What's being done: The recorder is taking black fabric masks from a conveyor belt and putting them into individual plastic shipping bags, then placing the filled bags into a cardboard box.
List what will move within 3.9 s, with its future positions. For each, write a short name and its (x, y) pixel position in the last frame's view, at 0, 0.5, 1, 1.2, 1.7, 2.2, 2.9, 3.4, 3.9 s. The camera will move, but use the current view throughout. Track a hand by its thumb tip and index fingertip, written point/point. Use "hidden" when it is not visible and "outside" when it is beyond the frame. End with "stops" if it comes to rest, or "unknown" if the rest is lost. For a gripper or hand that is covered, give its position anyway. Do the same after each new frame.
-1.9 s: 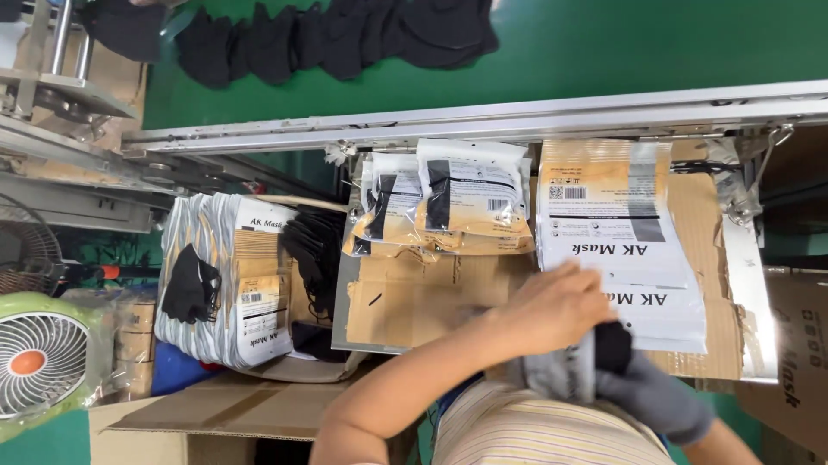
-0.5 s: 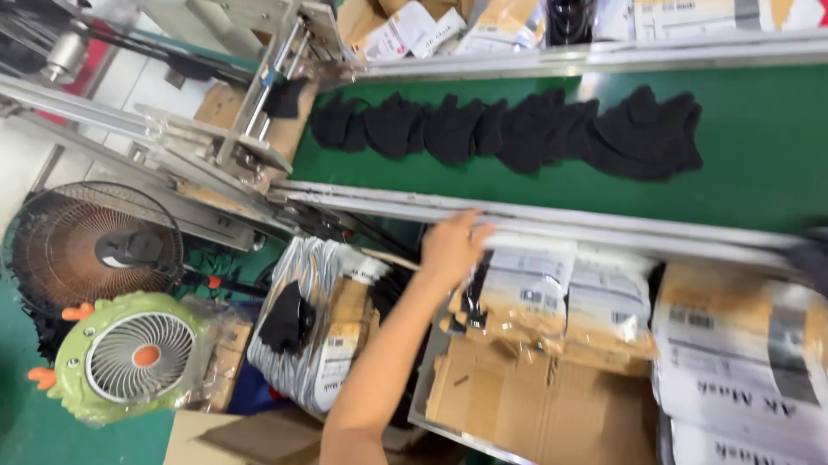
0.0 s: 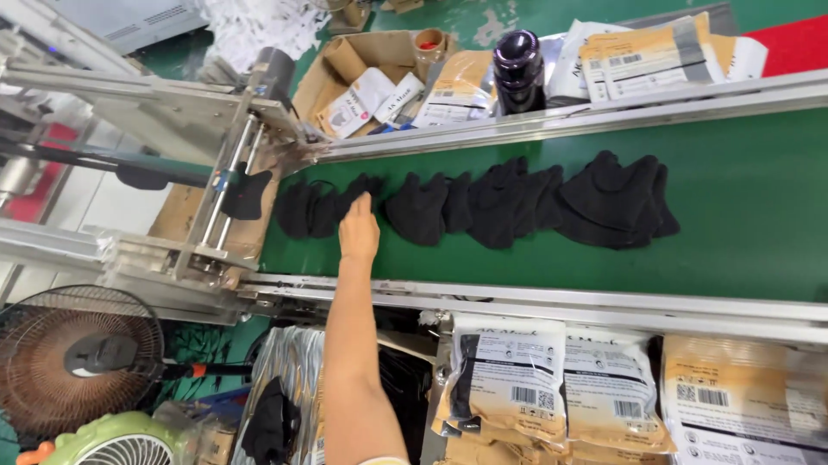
stack of black masks: (517, 204) (568, 180) (692, 202) outside (826, 417) (789, 413) outside outside outside
white and orange mask bag: (740, 407) (740, 407) (740, 407) (740, 407) (740, 407) (740, 407) (722, 376) (783, 403) (794, 442)
left hand: (380, 216)/(373, 192) (471, 187)/(472, 150) (610, 206)/(627, 161) (688, 256)/(728, 198) (719, 416)/(691, 278) (707, 415)/(734, 301) (717, 446)/(742, 428) (786, 425)/(777, 423) outside

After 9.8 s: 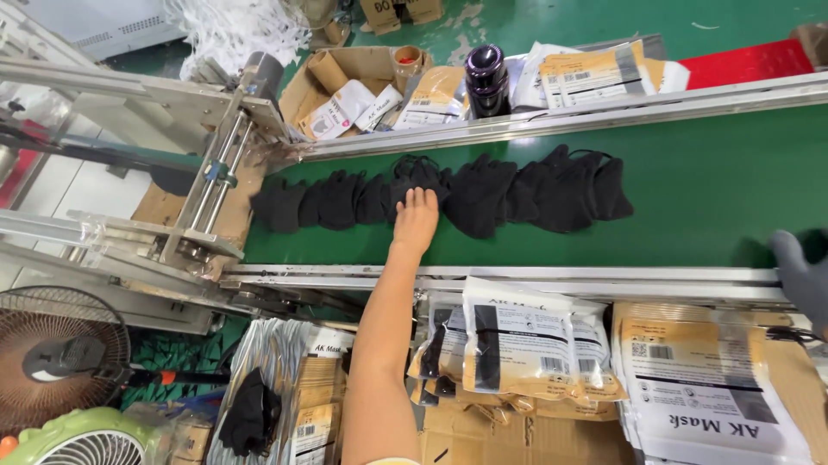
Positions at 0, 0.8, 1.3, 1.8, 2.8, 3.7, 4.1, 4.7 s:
stack of black masks: (507, 191) (613, 234) (682, 375) (667, 375) (692, 374) outside outside hidden
white and orange mask bag: (696, 377) (696, 377) (696, 377) (696, 377) (655, 369) (704, 418) outside outside
left hand: (429, 212)/(428, 191) (574, 261)/(575, 206) (672, 400)/(651, 295) (639, 388)/(654, 300) (662, 432)/(667, 430) outside/(757, 449) outside outside
right hand: (779, 236)/(785, 259) (634, 248)/(658, 230) (705, 397)/(727, 323) (671, 419)/(672, 336) (694, 416)/(693, 366) outside/(754, 459) outside outside

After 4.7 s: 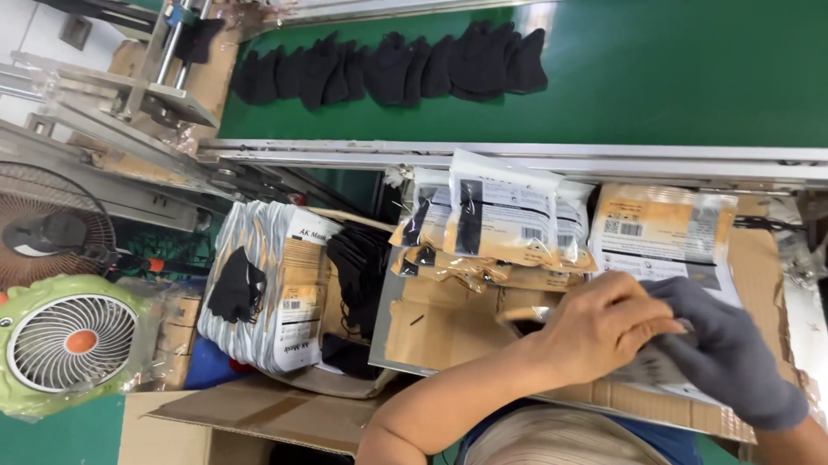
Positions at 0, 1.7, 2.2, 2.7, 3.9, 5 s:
white and orange mask bag: (621, 351) (446, 207) stops
stack of black masks: (395, 70) (395, 70) (395, 70) (503, 51) (726, 213) (703, 247)
left hand: (666, 327)/(659, 312) (364, 136)/(346, 99) (344, 93)/(343, 73) (420, 101)/(424, 58) (647, 270)/(633, 144) (614, 301)/(619, 295)

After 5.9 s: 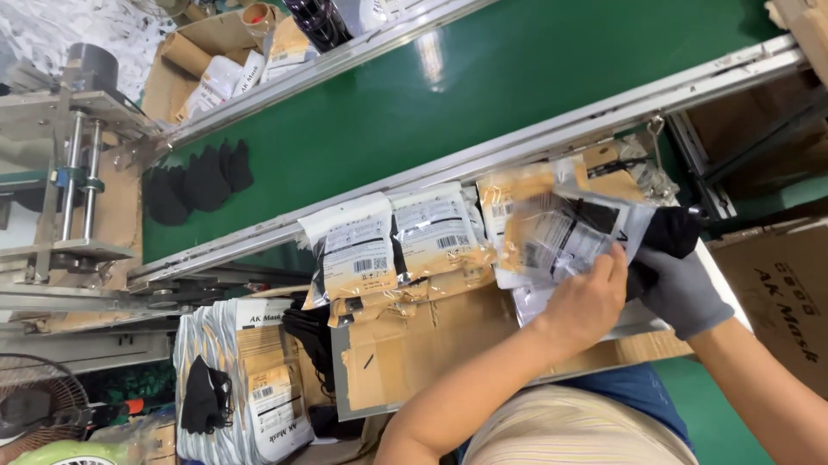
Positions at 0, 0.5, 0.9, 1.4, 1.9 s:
stack of black masks: (662, 235) (609, 362) hidden hidden hidden
white and orange mask bag: (572, 235) (549, 367) (536, 315) (432, 226) (364, 247)
left hand: (602, 275)/(606, 239) (596, 332)/(591, 306) (561, 295)/(560, 289) (411, 192)/(401, 187) (452, 214)/(416, 200)
right hand: (621, 266)/(612, 248) (592, 385)/(582, 362) (596, 322)/(591, 286) (548, 289)/(549, 269) (528, 282)/(527, 241)

